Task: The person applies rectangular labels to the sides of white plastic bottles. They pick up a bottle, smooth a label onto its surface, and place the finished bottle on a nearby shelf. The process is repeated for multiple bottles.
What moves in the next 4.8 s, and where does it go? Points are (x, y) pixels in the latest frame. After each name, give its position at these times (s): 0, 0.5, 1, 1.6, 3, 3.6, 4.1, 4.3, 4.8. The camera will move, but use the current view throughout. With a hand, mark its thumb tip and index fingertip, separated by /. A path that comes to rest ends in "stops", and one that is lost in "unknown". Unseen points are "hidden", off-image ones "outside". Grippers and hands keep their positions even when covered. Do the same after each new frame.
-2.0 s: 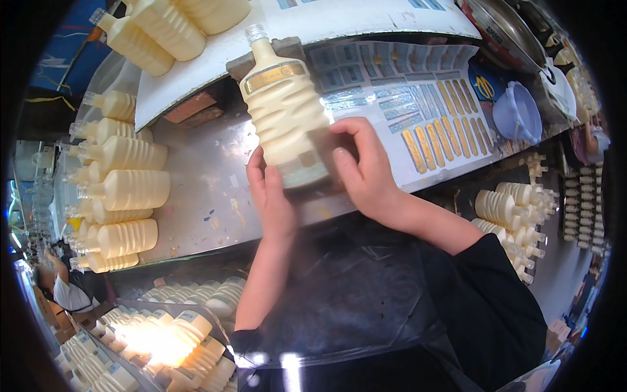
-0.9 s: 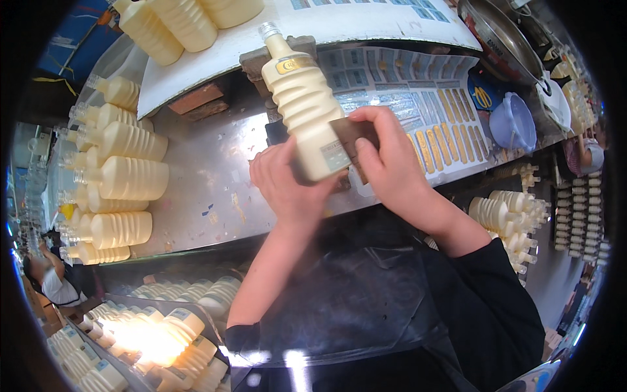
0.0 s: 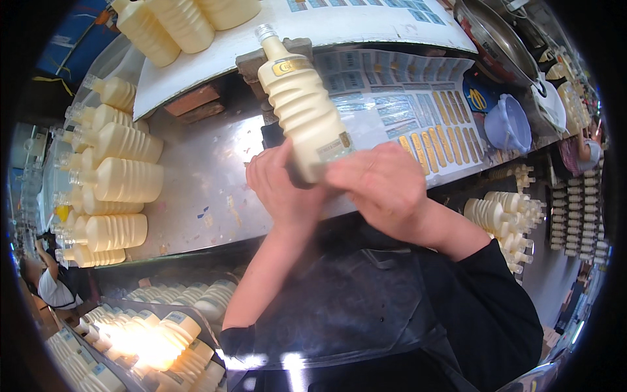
cream ribbed bottle with gold and blue labels: (304, 113) (297, 114) (295, 115) (291, 113) (292, 114) (292, 117) (292, 111) (292, 114) (299, 109)
brown scraper card: (339, 149) (333, 150) (305, 177) (315, 157) (340, 155) (348, 146) (309, 170) (333, 155) (374, 130)
left hand: (322, 165)/(292, 138) (318, 181)/(275, 146) (307, 179)/(269, 148) (290, 158)/(257, 139) (282, 158)/(264, 142) (292, 170)/(274, 144) (299, 172)/(272, 137) (309, 172)/(274, 138) (315, 174)/(319, 142)
right hand: (347, 184)/(339, 178) (354, 154)/(346, 145) (321, 201)/(311, 190) (327, 158)/(320, 139) (351, 150)/(348, 138) (349, 147)/(351, 127) (332, 188)/(320, 180) (328, 198)/(315, 189) (380, 118)/(371, 105)

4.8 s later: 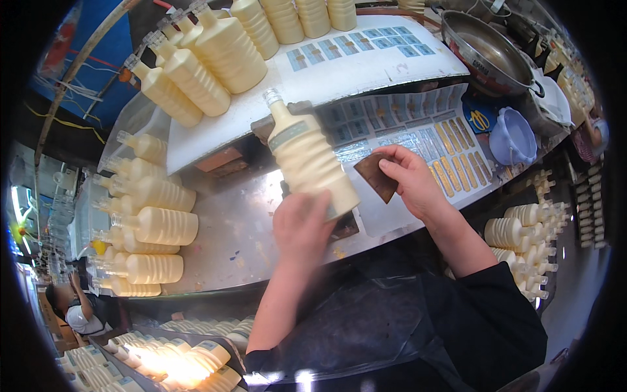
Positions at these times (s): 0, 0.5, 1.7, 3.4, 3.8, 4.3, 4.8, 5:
cream ribbed bottle with gold and blue labels: (310, 165) (309, 174) outside hidden hidden hidden hidden hidden
brown scraper card: (377, 175) (313, 129) (210, 167) (243, 145) (340, 160) (351, 193) (373, 200) (441, 102)
cream ribbed bottle: (164, 225) (164, 225) (164, 225) (164, 225) (164, 229) (202, 214) (307, 173) (304, 177)
left hand: (329, 219)/(328, 193) (262, 142)/(272, 137) unknown
right hand: (381, 164)/(372, 152) (319, 125)/(317, 109) (205, 150)/(193, 137) (249, 135)/(231, 125) (351, 156)/(323, 138) (330, 174)/(325, 178) (339, 170)/(333, 153) (430, 63)/(428, 63)

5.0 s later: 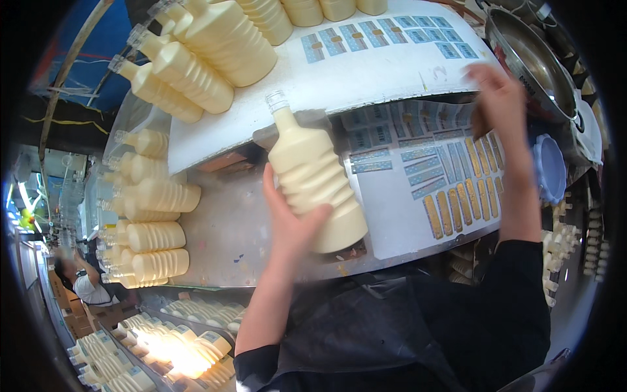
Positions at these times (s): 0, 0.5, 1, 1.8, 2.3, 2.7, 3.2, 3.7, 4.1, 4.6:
brown scraper card: (480, 120) hidden hidden (471, 246) (454, 255) (438, 262) (405, 267) (368, 197) (357, 198) (358, 197)
gold strip label: (433, 217) (433, 217) (433, 217) (433, 217) (433, 217) (421, 218) (348, 211) (300, 154) stops
left hand: (324, 201)/(267, 163) (317, 213)/(268, 176) (307, 213)/(267, 183) (313, 205)/(279, 174) (308, 201)/(272, 175) (401, 250)/(395, 240) (337, 216)/(334, 212) (278, 163)/(276, 166) stops
right hand: (475, 71)/(470, 69) (537, 73)/(540, 71) (537, 55)/(541, 68) (452, 211)/(450, 202) (432, 253)/(431, 237) (423, 225)/(416, 218) (360, 227)/(348, 192) (328, 144)/(334, 151) (324, 144)/(332, 149) (324, 142)/(328, 140)

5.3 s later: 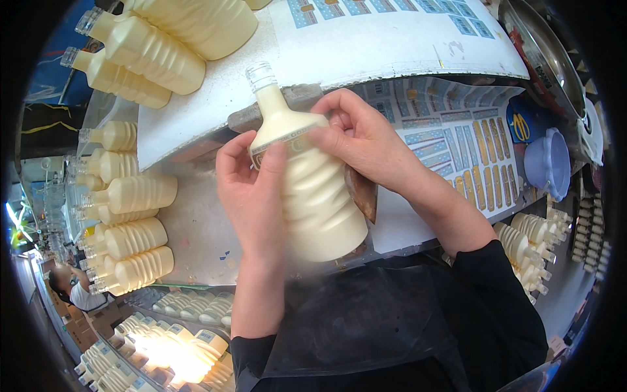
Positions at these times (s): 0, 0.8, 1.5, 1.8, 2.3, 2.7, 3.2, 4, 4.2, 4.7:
brown scraper card: (362, 193) (362, 195) (362, 196) (370, 192) (366, 192) (362, 192) (363, 192) (363, 188) (372, 126) (315, 112)
left hand: (277, 144)/(254, 133) (273, 144)/(256, 130) (282, 144)/(261, 130) (284, 143)/(262, 129) (285, 142)/(263, 129) (284, 141)/(263, 128) (285, 140)/(262, 128) (281, 140)/(261, 128) (272, 139)/(261, 128) (255, 142)/(265, 128)
right hand: (310, 135)/(315, 120) (311, 131)/(314, 119) (307, 136)/(320, 116) (314, 132)/(320, 116) (312, 133)/(321, 117) (308, 133)/(320, 116) (309, 131)/(320, 116) (319, 118)/(318, 115) (361, 87)/(350, 83) (330, 112)/(325, 86)

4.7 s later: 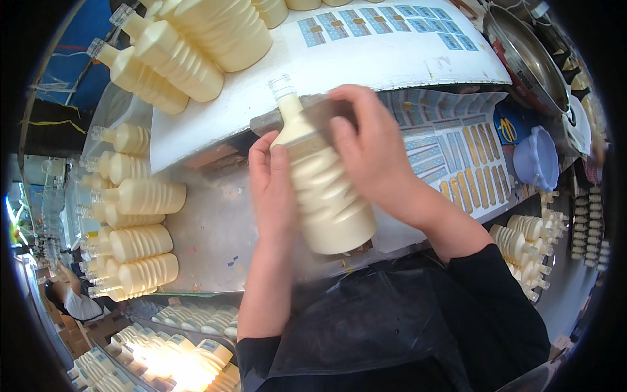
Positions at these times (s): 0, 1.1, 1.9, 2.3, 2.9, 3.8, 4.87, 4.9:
brown scraper card: (328, 118) (363, 176) (368, 173) (365, 174) (297, 138) (318, 174) hidden hidden
gold strip label: (303, 148) (308, 145) (311, 145) (311, 145) (314, 144) (319, 143) (324, 142) (325, 141)
left hand: (272, 145)/(280, 134) (275, 146)/(284, 134) (283, 142)/(289, 135) (282, 143)/(287, 135) (278, 142)/(287, 133) (275, 143)/(283, 135) (252, 155)/(282, 136) (252, 156)/(282, 136)
right hand: (341, 118)/(337, 96) (326, 134)/(327, 125) (331, 134)/(329, 124) (329, 134)/(326, 124) (314, 137)/(305, 113) (337, 178)/(328, 171) (295, 201)/(285, 192) (293, 200)/(285, 192)

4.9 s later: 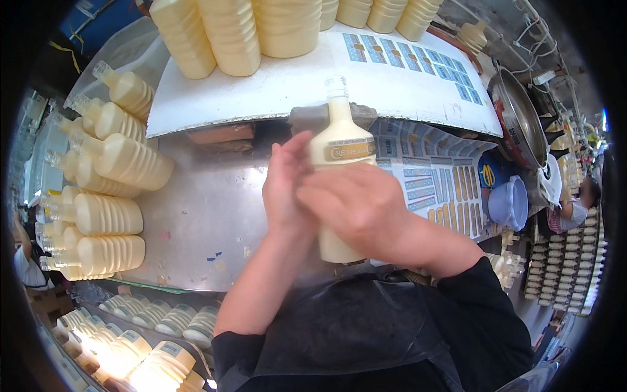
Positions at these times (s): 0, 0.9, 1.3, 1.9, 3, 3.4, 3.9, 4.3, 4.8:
brown scraper card: hidden (328, 102) (325, 105) (346, 102) (373, 118) (353, 113) (362, 114) (368, 114) (385, 111)
gold strip label: (350, 150) hidden hidden hidden (335, 149) (326, 149) (332, 148) (336, 147) (329, 149)
left hand: (274, 146)/(306, 135) (300, 145)/(315, 134) (295, 142)/(313, 135) (301, 143)/(305, 137) (343, 205)/(311, 150) (342, 207)/(295, 153) (362, 202)/(316, 159) (356, 204)/(296, 143) (340, 213)/(291, 164)
right hand: (325, 197)/(322, 187) (343, 118)/(342, 89) (341, 124)/(339, 94) (357, 120)/(357, 89) (376, 123)/(382, 100) (363, 119)/(367, 93) (296, 128)/(298, 110) (378, 121)/(382, 100) (391, 116)/(400, 93)

